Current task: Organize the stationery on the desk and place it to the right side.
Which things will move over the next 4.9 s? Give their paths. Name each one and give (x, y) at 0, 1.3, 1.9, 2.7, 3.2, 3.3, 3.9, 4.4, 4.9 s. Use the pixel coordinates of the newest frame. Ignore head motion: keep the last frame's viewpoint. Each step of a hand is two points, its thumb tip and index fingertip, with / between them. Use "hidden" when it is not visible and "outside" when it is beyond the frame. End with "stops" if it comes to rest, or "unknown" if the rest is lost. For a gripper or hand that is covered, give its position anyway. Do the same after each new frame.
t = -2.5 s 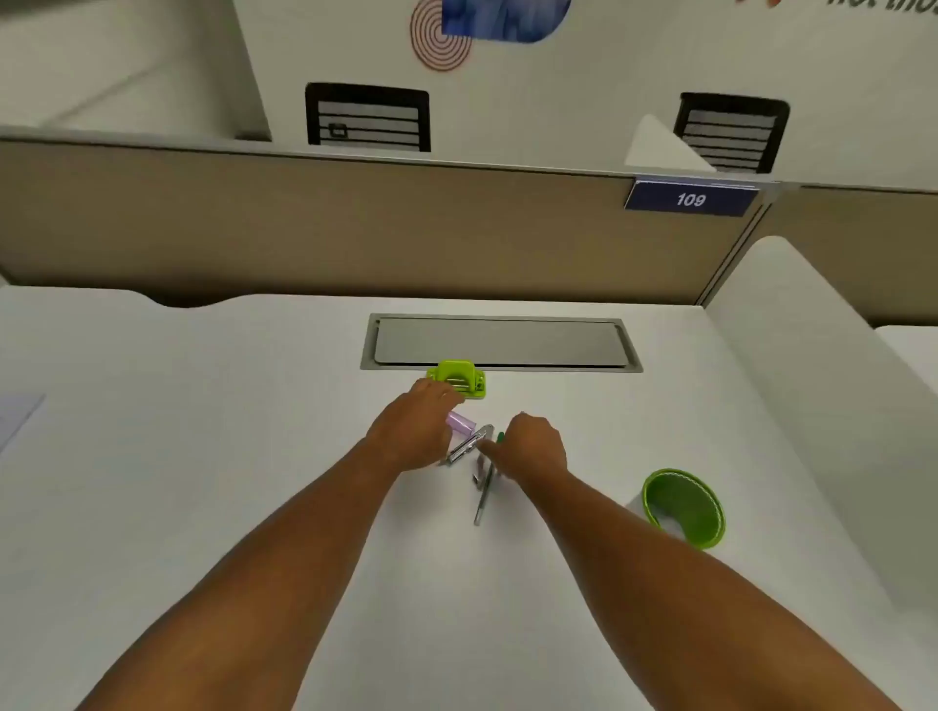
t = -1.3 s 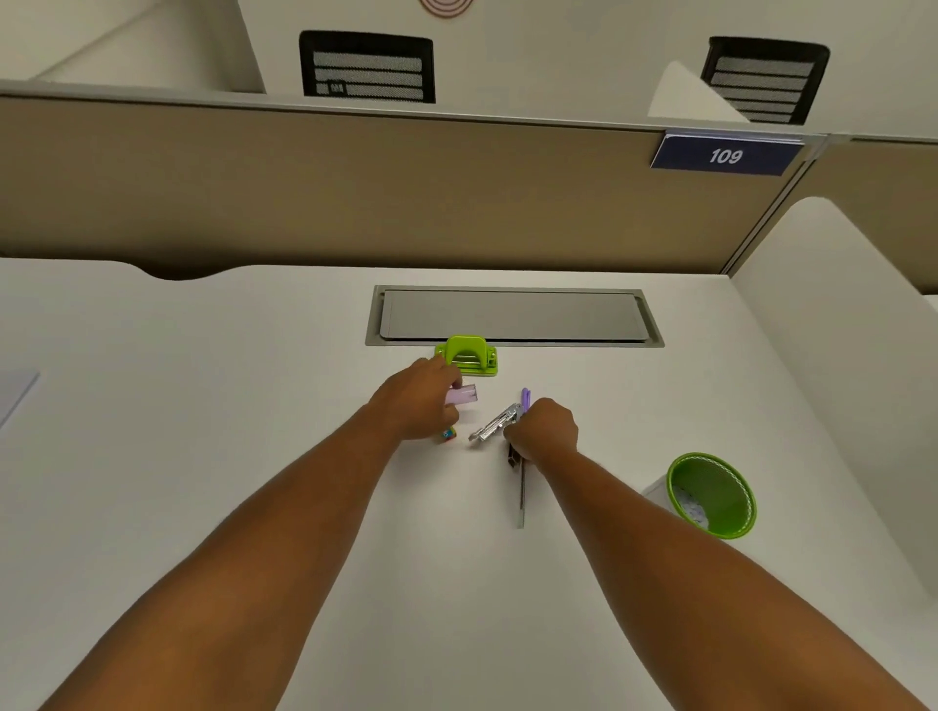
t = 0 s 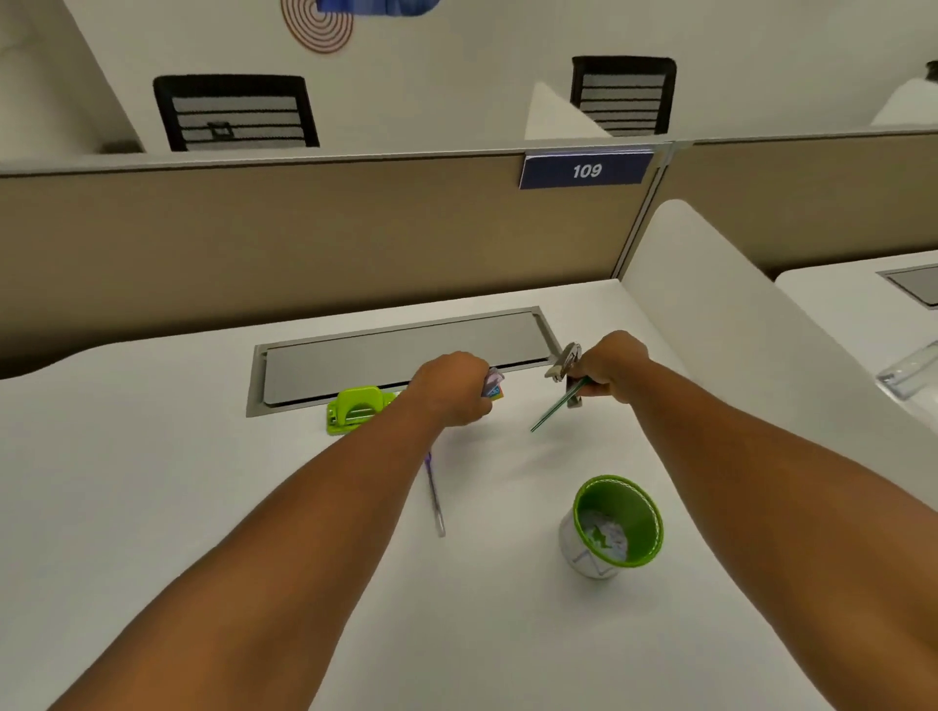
lilac glue stick with small colourful eraser: (492, 384) (568, 385) hidden hidden hidden (552, 387) stops
metal stapler with green pen: (567, 372) (604, 382) (596, 392) stops
purple-capped pen: (435, 495) (435, 495) (435, 495) (435, 495) (435, 495) (435, 495) (469, 438) (596, 395) (586, 424)
left hand: (484, 398)/(478, 386) (569, 395)/(550, 367) (484, 398)/(486, 388) (471, 400)/(475, 386) (446, 399)/(451, 395) (438, 404)/(440, 398) (412, 465)/(410, 447) (465, 436)/(461, 414) (476, 431)/(473, 406)
right hand: (567, 371)/(578, 377) (614, 364)/(615, 372) (531, 395)/(539, 397) (550, 395)/(555, 382) (507, 367)/(517, 344) (462, 403)/(474, 396) (463, 439)/(480, 438) (597, 388)/(604, 392) (590, 381)/(593, 396)

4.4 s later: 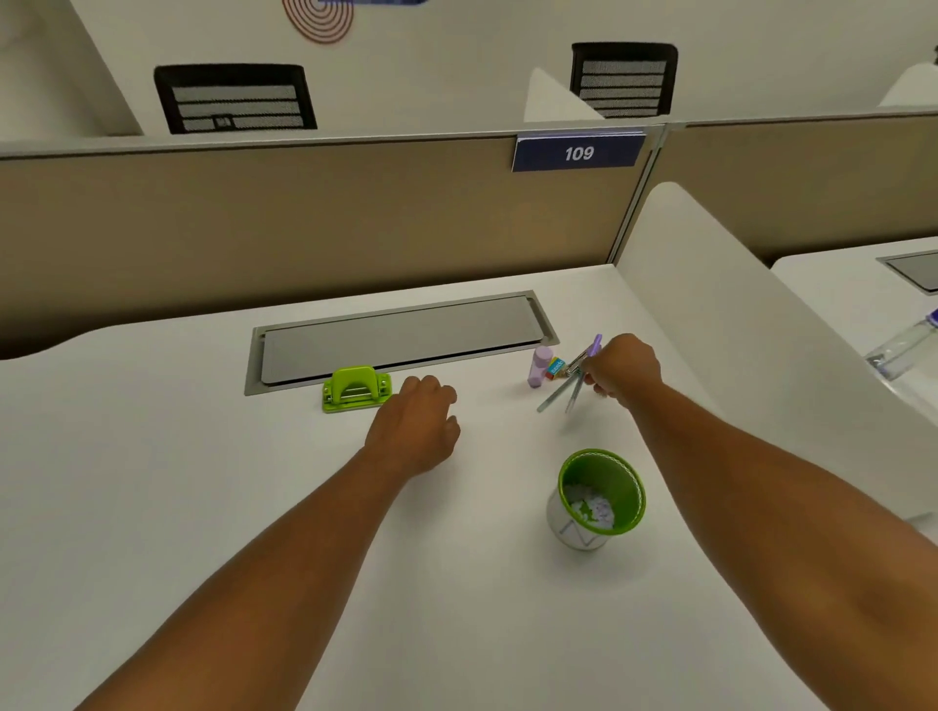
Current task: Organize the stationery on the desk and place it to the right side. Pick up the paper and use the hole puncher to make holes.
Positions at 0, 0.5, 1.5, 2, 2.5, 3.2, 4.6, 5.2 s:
purple-capped pen: (583, 372) (571, 400) (584, 379) stops
left hand: (453, 412)/(451, 391) (464, 407)/(461, 384) (236, 511)/(225, 460) outside outside outside outside outside
right hand: (585, 366)/(592, 370) (577, 359)/(580, 374) (268, 467)/(288, 424) (38, 541)/(62, 481) outside outside outside outside

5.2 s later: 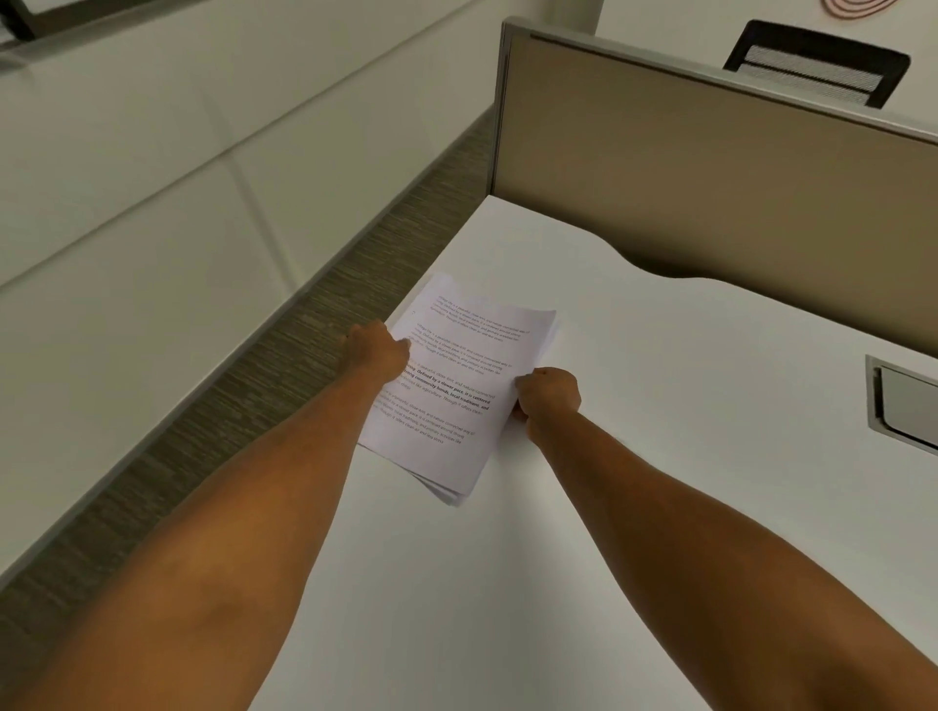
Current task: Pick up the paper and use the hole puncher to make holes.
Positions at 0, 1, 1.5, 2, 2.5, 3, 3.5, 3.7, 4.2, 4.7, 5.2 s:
stack of printed paper: (459, 386) (621, 440) (807, 529) outside outside outside outside outside outside outside outside
left hand: (407, 340)/(383, 334) (574, 379)/(578, 392) (781, 457)/(784, 472) (934, 535)/(915, 539) outside outside outside outside outside outside outside
right hand: (524, 393)/(520, 385) (733, 480)/(733, 473) outside outside outside outside outside outside outside outside outside

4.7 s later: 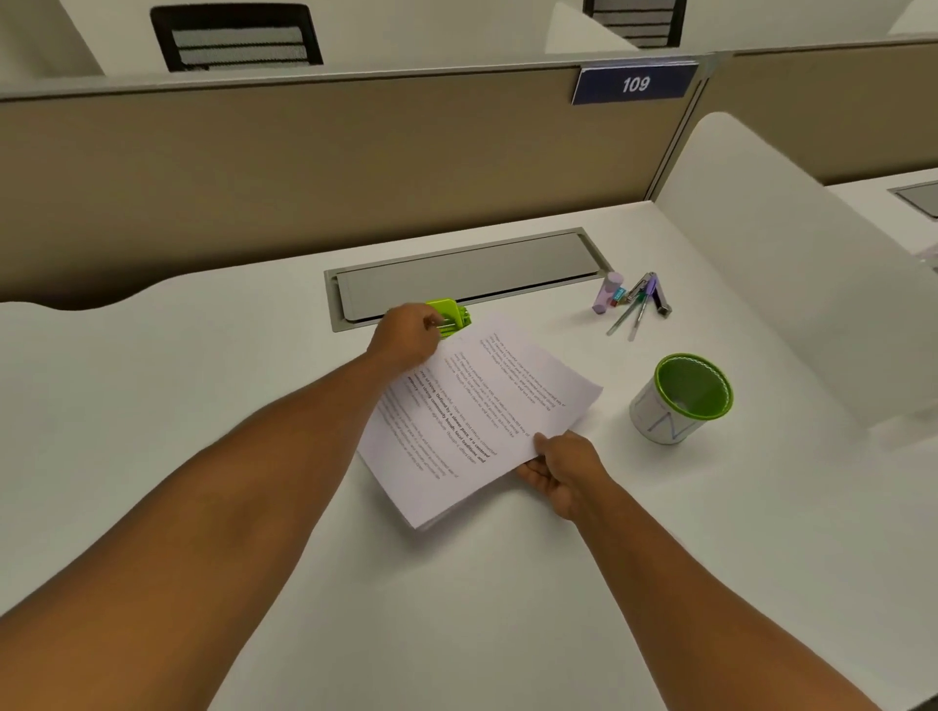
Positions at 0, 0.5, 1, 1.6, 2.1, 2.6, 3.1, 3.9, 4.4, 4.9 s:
stack of printed paper: (469, 413) (467, 397) (460, 385) (458, 387) (460, 388) (462, 390) (461, 389) (471, 416) (468, 430) (454, 414)
left hand: (435, 326)/(440, 319) (436, 310)/(444, 299) (431, 311)/(441, 292) (427, 338)/(441, 293) (424, 337)/(443, 291) (425, 344)/(440, 298) (425, 331)/(443, 284) (412, 354)/(425, 322) (400, 378)/(405, 372) (366, 394)/(374, 388)
right hand: (534, 443)/(532, 428) (522, 431)/(525, 417) (508, 422)/(513, 408) (510, 421)/(510, 404) (515, 415)/(514, 406) (512, 416)/(513, 409) (512, 421)/(511, 418) (532, 444)/(533, 443) (546, 428)/(544, 425) (525, 375)/(516, 385)

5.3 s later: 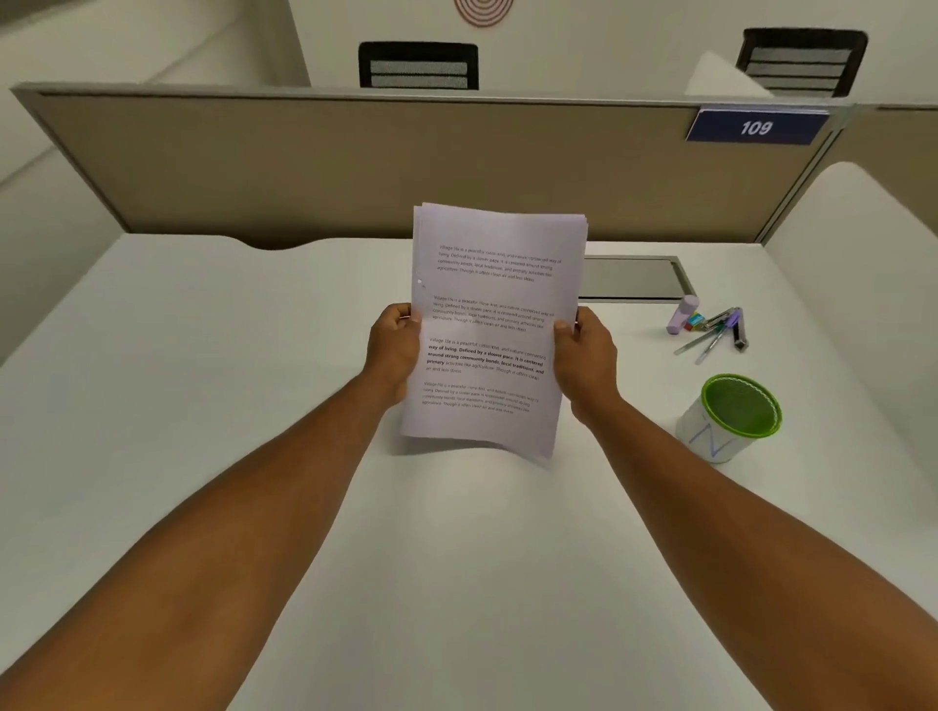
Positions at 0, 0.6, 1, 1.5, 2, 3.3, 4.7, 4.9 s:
stack of printed paper: (491, 333) (486, 307) (510, 317) (506, 334) (500, 338) (504, 309) (313, 340) (251, 355)
left hand: (422, 310)/(425, 312) (406, 302)/(418, 300) (428, 315)/(441, 311) (441, 340)/(440, 323) (434, 345)/(439, 332) (424, 340)/(434, 333) (188, 369)/(201, 371) (113, 382)/(130, 383)
right hand: (560, 317)/(552, 318) (555, 307)/(550, 303) (572, 329)/(571, 325) (567, 341)/(571, 332) (563, 347)/(565, 339) (576, 330)/(570, 319) (370, 356)/(358, 345) (312, 365)/(301, 357)

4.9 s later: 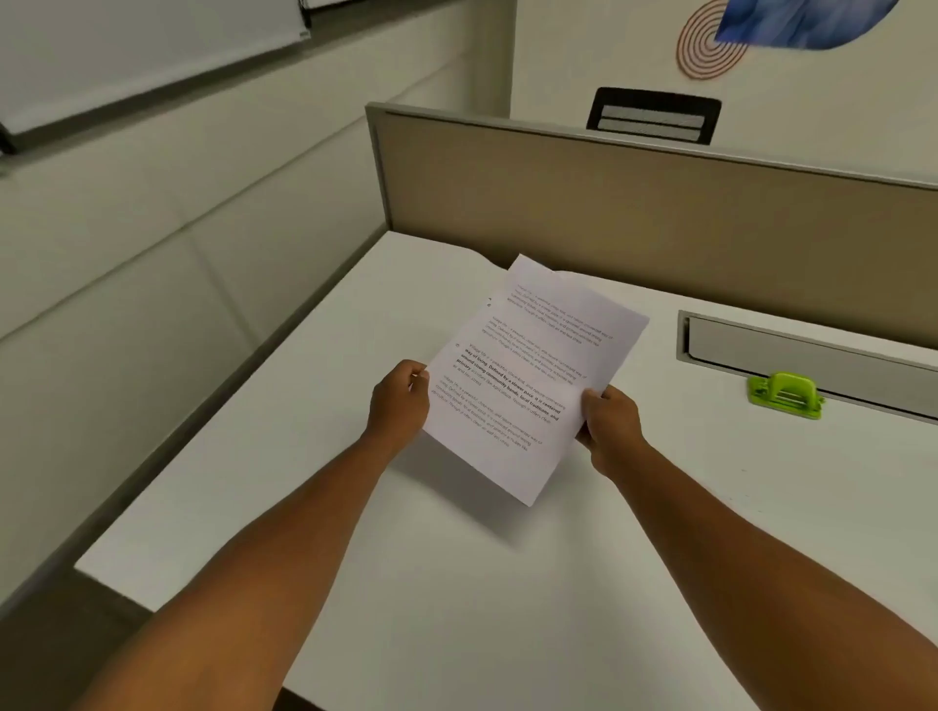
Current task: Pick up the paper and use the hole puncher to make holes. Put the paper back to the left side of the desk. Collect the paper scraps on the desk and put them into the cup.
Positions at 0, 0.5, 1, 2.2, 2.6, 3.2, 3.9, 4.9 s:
stack of printed paper: (520, 375) (393, 376) (349, 379) (339, 370) stops
left hand: (420, 371)/(425, 375) (293, 374)/(299, 378) (253, 368)/(259, 370) (284, 364)/(272, 356) (390, 329)/(386, 319) (600, 399)/(603, 383) (676, 450)/(667, 411) (699, 447)/(693, 417)
right hand: (585, 402)/(572, 391) (440, 375)/(432, 367) (397, 366)/(394, 365) (437, 347)/(445, 331) (519, 335)/(522, 314) (708, 401)/(702, 389) (750, 499)/(770, 487) (725, 478)/(742, 494)

